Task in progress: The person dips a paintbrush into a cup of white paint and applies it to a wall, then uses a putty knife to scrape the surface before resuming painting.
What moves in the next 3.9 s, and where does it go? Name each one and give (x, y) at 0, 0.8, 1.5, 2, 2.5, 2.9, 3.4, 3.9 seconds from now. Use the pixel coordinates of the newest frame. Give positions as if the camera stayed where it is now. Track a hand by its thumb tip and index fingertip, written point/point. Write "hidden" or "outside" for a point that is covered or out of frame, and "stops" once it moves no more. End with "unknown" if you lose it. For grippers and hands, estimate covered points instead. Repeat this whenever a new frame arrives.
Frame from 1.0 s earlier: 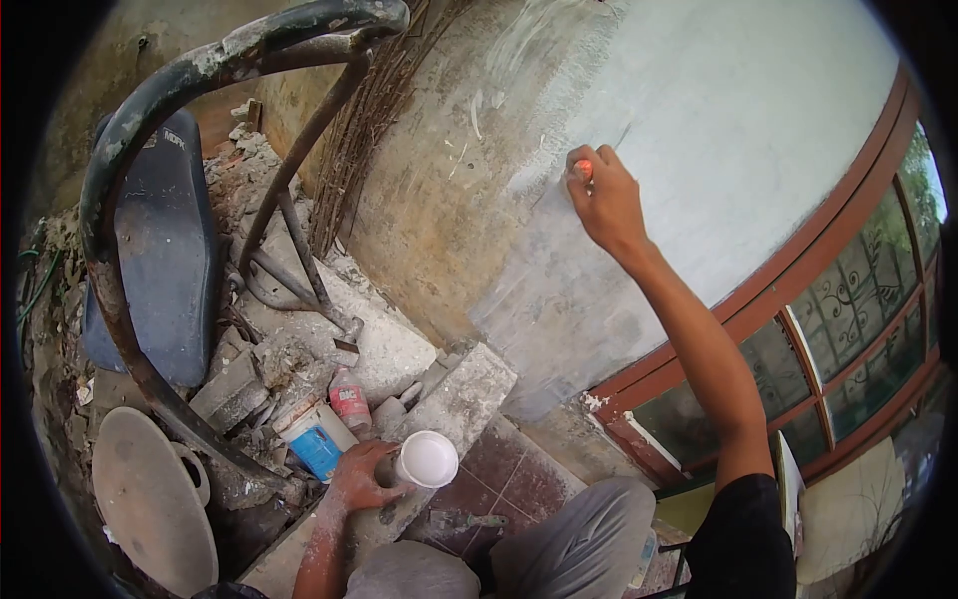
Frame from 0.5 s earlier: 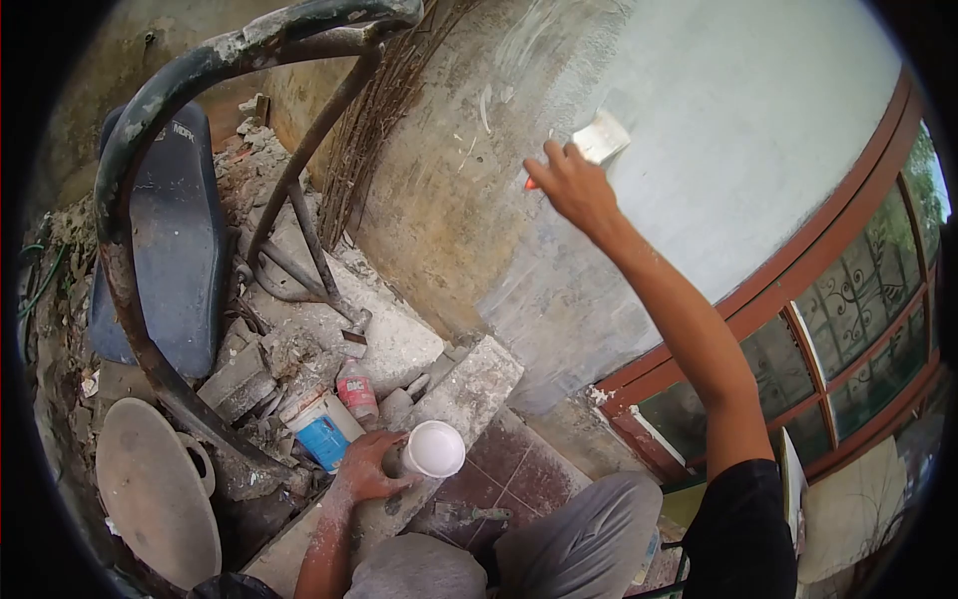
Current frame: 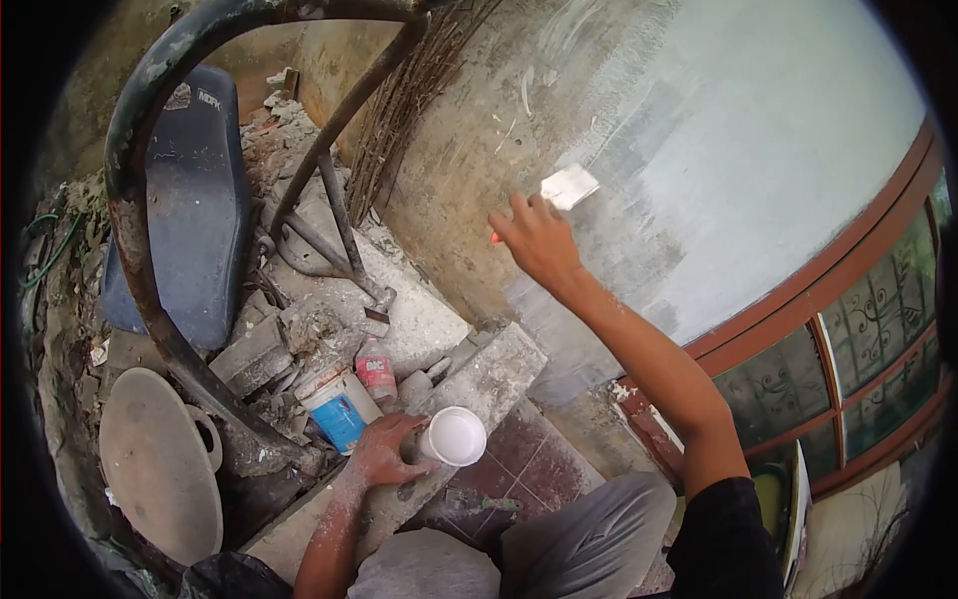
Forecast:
paintbrush with orange handle: (555, 196) (495, 257) (489, 310) (507, 303) (523, 274) (534, 294) (544, 305) (539, 303)
right hand: (507, 232)/(503, 221) (489, 261)/(489, 253) (489, 312)/(488, 302) (508, 300)/(508, 291) (519, 278)/(519, 269) (532, 297)/(532, 288) (543, 304)/(545, 296) (536, 302)/(537, 293)

